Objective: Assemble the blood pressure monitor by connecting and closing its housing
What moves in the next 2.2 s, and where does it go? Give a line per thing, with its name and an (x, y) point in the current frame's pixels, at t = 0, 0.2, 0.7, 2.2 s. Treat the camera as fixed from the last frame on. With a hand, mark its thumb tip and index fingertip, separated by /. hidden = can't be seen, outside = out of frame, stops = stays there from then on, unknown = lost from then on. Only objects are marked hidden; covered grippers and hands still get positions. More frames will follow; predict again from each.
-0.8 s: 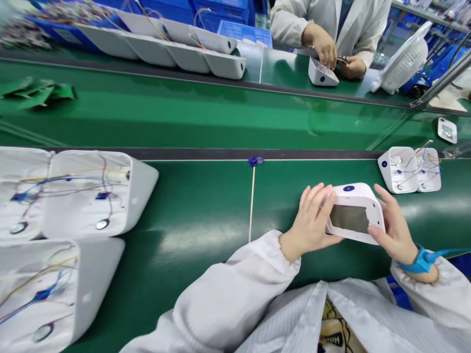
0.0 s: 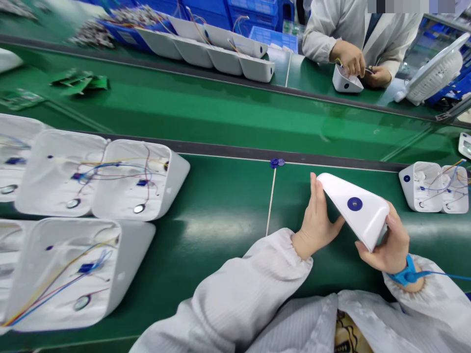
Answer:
white blood pressure monitor: (355, 208) (356, 208) (357, 191) (341, 125)
left hand: (350, 216)/(318, 185) (345, 212)/(317, 182) (342, 220)/(353, 201) (346, 236)/(348, 222)
right hand: (358, 238)/(387, 217) (356, 237)/(388, 216) (380, 197)/(363, 187) (353, 130)/(349, 129)

